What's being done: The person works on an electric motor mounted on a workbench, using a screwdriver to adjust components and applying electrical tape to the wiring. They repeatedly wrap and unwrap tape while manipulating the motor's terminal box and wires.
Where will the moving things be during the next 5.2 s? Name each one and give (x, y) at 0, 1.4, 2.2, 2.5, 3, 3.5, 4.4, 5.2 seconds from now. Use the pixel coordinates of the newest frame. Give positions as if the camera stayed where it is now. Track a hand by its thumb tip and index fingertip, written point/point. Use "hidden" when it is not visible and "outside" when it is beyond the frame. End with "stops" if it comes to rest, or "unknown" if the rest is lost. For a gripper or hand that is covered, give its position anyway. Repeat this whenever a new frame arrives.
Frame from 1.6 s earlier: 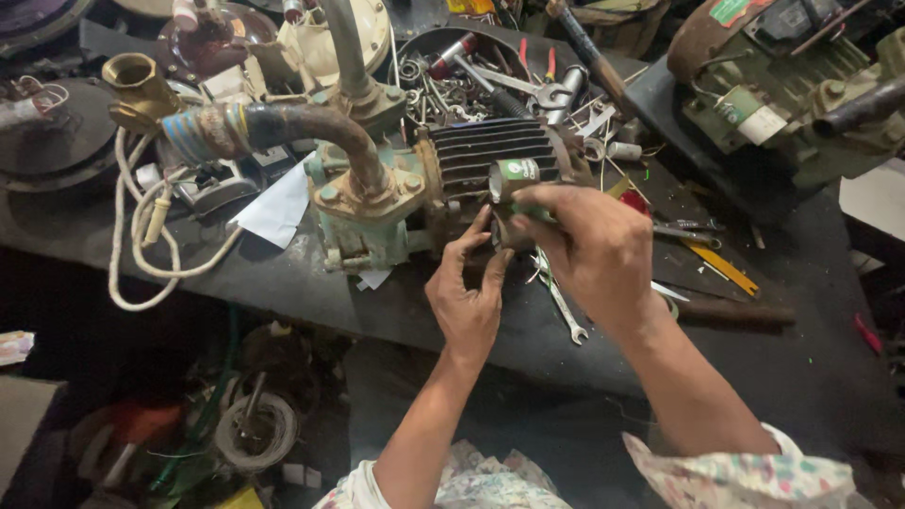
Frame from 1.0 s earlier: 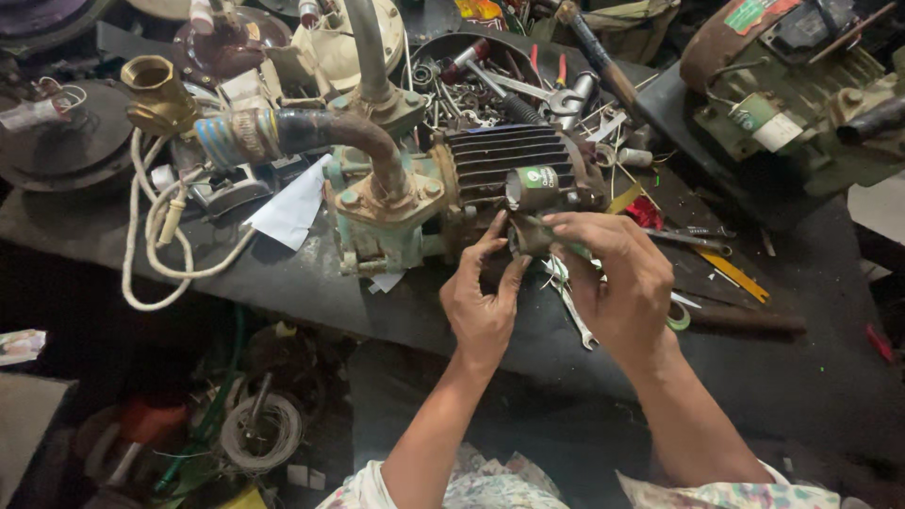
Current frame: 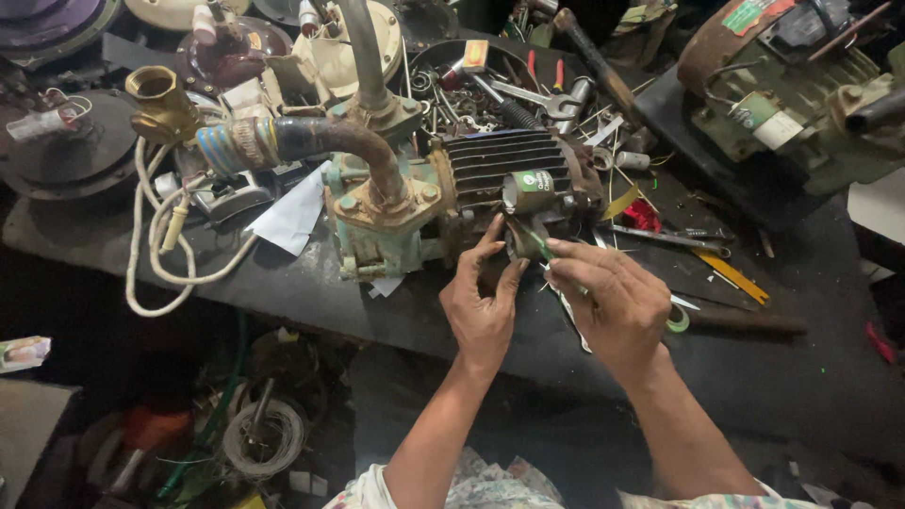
green-handled screwdriver: (547, 250) (567, 263) (539, 267) (546, 269) (545, 226) (554, 234) (570, 249) (699, 230)
left hand: (520, 260)/(502, 246) (517, 263)/(487, 229) (524, 264)/(495, 234) (525, 265)/(494, 234) (529, 266)/(492, 243) stops
right hand: (546, 271)/(560, 264) (543, 252)/(552, 237) (532, 278)/(537, 273) (523, 260)/(534, 248) (531, 236)/(535, 212) (534, 274)/(544, 265) (566, 252)/(582, 238) (681, 226)/(701, 220)

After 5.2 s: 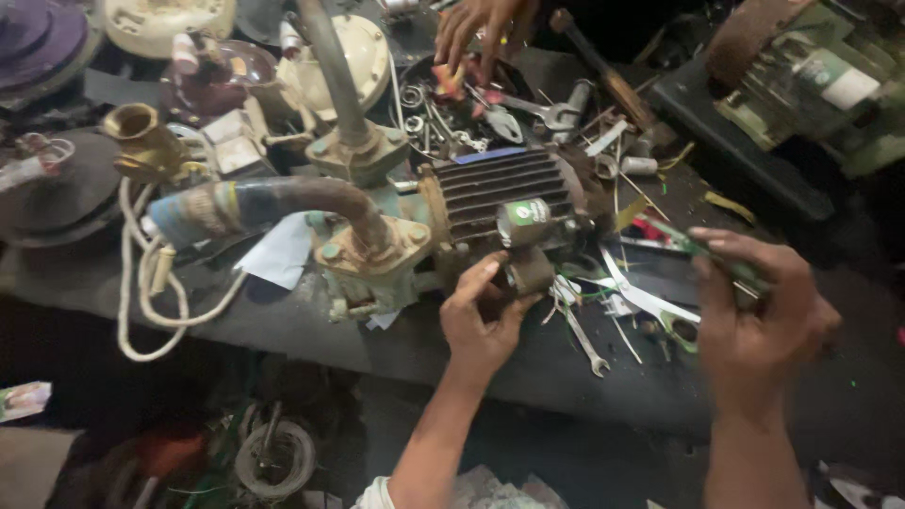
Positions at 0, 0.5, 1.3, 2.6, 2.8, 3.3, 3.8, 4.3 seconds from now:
green-handled screwdriver: (711, 256) (677, 344) hidden hidden hidden hidden hidden hidden
left hand: (531, 291)/(490, 266) (552, 298)/(514, 276) (551, 294)/(502, 264) (542, 303)/(478, 291) (543, 303)/(476, 292) (546, 301)/(486, 285) stops
right hand: (692, 252)/(713, 245) (652, 337)/(658, 328) (580, 280)/(574, 258) (542, 263)/(540, 266) (546, 268)/(544, 267) (541, 275)/(539, 272) (545, 277)/(542, 264) (534, 277)/(546, 264)

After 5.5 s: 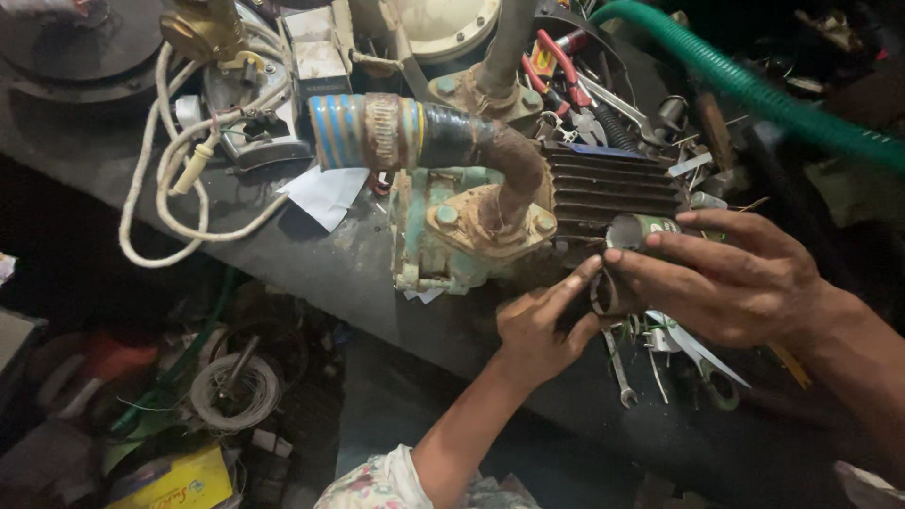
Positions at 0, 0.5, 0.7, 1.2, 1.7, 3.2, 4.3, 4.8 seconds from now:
green-handled screwdriver: hidden hidden hidden hidden hidden hidden (766, 367) (748, 359)
green-handled scissors: (699, 361) (699, 361) (699, 361) (699, 361) (699, 361) (743, 397) outside outside
left hand: (603, 316)/(594, 261) (612, 312)/(592, 261) (604, 311)/(590, 255) (585, 310)/(577, 259) (584, 307)/(571, 264) (607, 303)/(578, 270) (633, 314)/(625, 266) (627, 316)/(622, 267)
right hand: (638, 292)/(628, 275) (642, 283)/(626, 278) (630, 274)/(629, 271) (630, 295)/(620, 283) (752, 329)/(758, 307) (781, 439)/(789, 422) (752, 370)/(785, 355) (735, 360)/(759, 343)

